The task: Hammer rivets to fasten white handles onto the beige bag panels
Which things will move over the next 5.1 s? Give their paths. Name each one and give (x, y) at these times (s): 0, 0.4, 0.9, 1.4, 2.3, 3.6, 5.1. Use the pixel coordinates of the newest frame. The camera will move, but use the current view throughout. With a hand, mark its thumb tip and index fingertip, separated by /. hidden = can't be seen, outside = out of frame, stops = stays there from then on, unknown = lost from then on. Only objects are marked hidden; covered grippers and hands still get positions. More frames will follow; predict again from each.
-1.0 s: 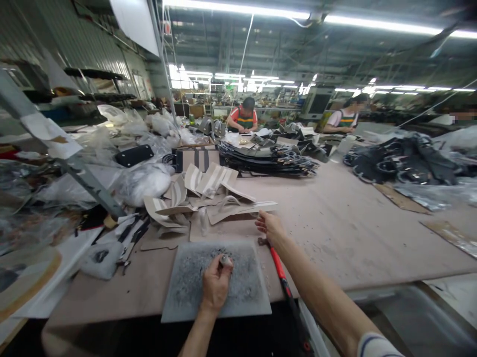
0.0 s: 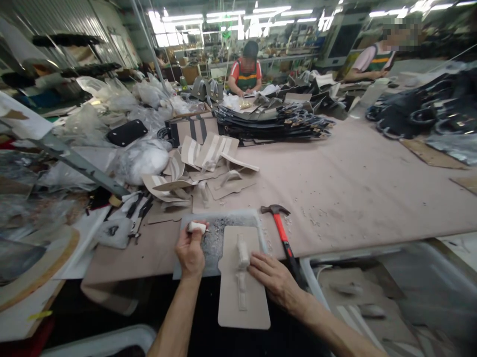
white-wrapped metal punch: (198, 228) (235, 226) (236, 225) (238, 228) (239, 231) (240, 231) (226, 215)
beige bag panel with white handle: (243, 276) (247, 274) (247, 274) (247, 275) (247, 275) (247, 275) (261, 255)
left hand: (201, 227)/(200, 223) (241, 227)/(239, 224) (241, 228)/(239, 224) (242, 234)/(245, 230) (241, 235)/(244, 231) (243, 237)/(245, 233) (232, 216)/(229, 212)
right hand: (262, 277)/(246, 266) (265, 276)/(250, 270) (265, 275)/(250, 269) (285, 262)/(282, 248) (289, 251)/(297, 258) (290, 241)/(292, 249) (252, 255)/(259, 253)

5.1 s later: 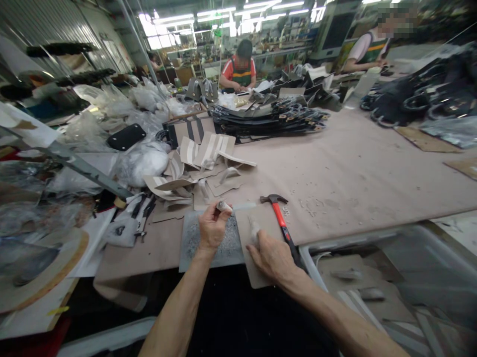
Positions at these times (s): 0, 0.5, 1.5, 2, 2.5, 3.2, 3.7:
white-wrapped metal punch: (224, 207) (239, 214) (240, 214) (242, 217) stops
beige bag panel with white handle: (260, 244) (251, 249) (254, 253) stops
left hand: (230, 208)/(228, 205) (244, 216)/(243, 213) (246, 217)/(245, 214) (246, 220)/(247, 217) (246, 220)/(247, 220) (247, 220)/(249, 217) (250, 218)/(249, 218)
right hand: (252, 244)/(258, 242) (247, 255)/(255, 253) (285, 238)/(285, 235) (286, 228)/(292, 233) (289, 233)/(294, 238) (290, 228)/(295, 236) (259, 247)/(248, 241)

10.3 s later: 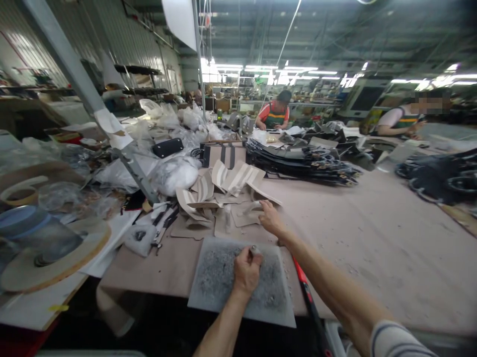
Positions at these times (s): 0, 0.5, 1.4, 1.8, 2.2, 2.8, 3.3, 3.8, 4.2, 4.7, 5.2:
red-handled claw hammer: (302, 277) (302, 277) (302, 277) (302, 277) (305, 276) (305, 277) (311, 270) (320, 262) (318, 261) (320, 262) (325, 262)
white-wrapped metal punch: (252, 252) (255, 251) (261, 252) (262, 254) (262, 255) (264, 262) (262, 258) (264, 258) stops
beige bag panel with white handle: (247, 212) (252, 220) (263, 311) (267, 311) stops
left hand: (260, 256)/(260, 255) (262, 253)/(259, 250) (266, 253)/(263, 251) (268, 257)/(266, 254) (268, 258)/(266, 255) (268, 267)/(270, 264) (267, 263)/(267, 257) (268, 261)/(265, 254) stops
right hand: (263, 216)/(259, 202) (263, 216)/(263, 215) (265, 296)/(266, 293) (282, 291)/(283, 282) (307, 299)/(312, 295) (302, 286)/(301, 286) (312, 281)/(313, 292) (323, 268)/(322, 270) (323, 267)/(321, 271) (322, 265)/(322, 274) (324, 265)/(325, 275)

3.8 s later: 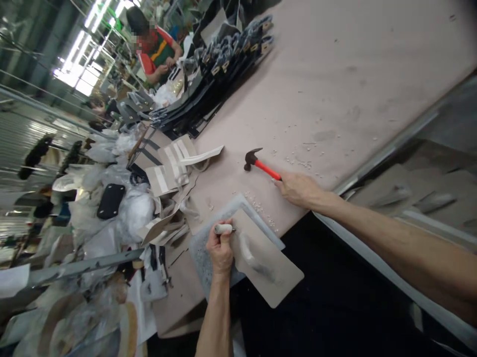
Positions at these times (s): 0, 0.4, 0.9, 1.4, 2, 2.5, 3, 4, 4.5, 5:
red-handled claw hammer: (276, 176) (276, 174) (278, 174) (280, 170) (280, 170) (277, 170) (271, 191) (234, 225) (240, 247) (262, 209)
left hand: (227, 229)/(224, 223) (230, 229)/(226, 223) (228, 227)/(224, 222) (228, 227)/(225, 222) (232, 230)/(228, 223) (231, 230)/(229, 223) (229, 232)/(230, 227) stops
right hand: (276, 182)/(280, 182) (277, 180)/(283, 181) (277, 178)/(285, 182) (278, 176)/(284, 184) (279, 175)/(285, 182) (278, 177)/(283, 184) (269, 198)/(277, 202) (240, 241)/(252, 242) (248, 241)/(259, 241) (266, 211)/(271, 208)

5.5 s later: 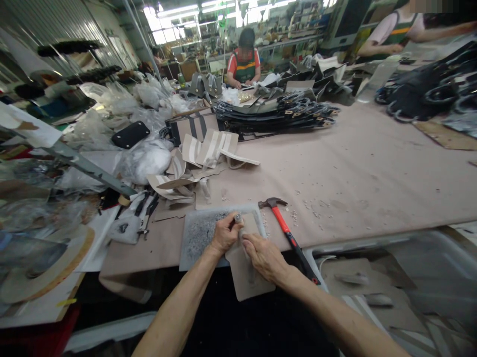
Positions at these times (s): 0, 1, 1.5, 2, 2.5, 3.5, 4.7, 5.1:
red-handled claw hammer: (285, 228) (285, 228) (285, 228) (285, 228) (285, 228) (286, 226) (290, 209) (295, 208)
white-wrapped metal punch: (238, 219) (222, 207) (234, 211) (234, 210) (240, 214) (239, 214) (244, 217) (244, 218)
beige bag panel with white handle: (249, 258) (257, 248) (253, 259) (255, 251) (252, 253) stops
left hand: (242, 224)/(243, 222) (227, 208)/(225, 204) (239, 214)/(238, 211) (240, 214)/(239, 210) (244, 216)/(244, 212) (244, 217)/(245, 215) (245, 222)/(249, 220) (245, 223)/(249, 221)
right hand: (246, 242)/(242, 241) (268, 240)/(271, 234) (258, 254)/(258, 238) (252, 251)/(252, 236) (248, 254)/(247, 237) (289, 239)/(291, 235) (283, 223)/(286, 230) (287, 216)/(290, 225)

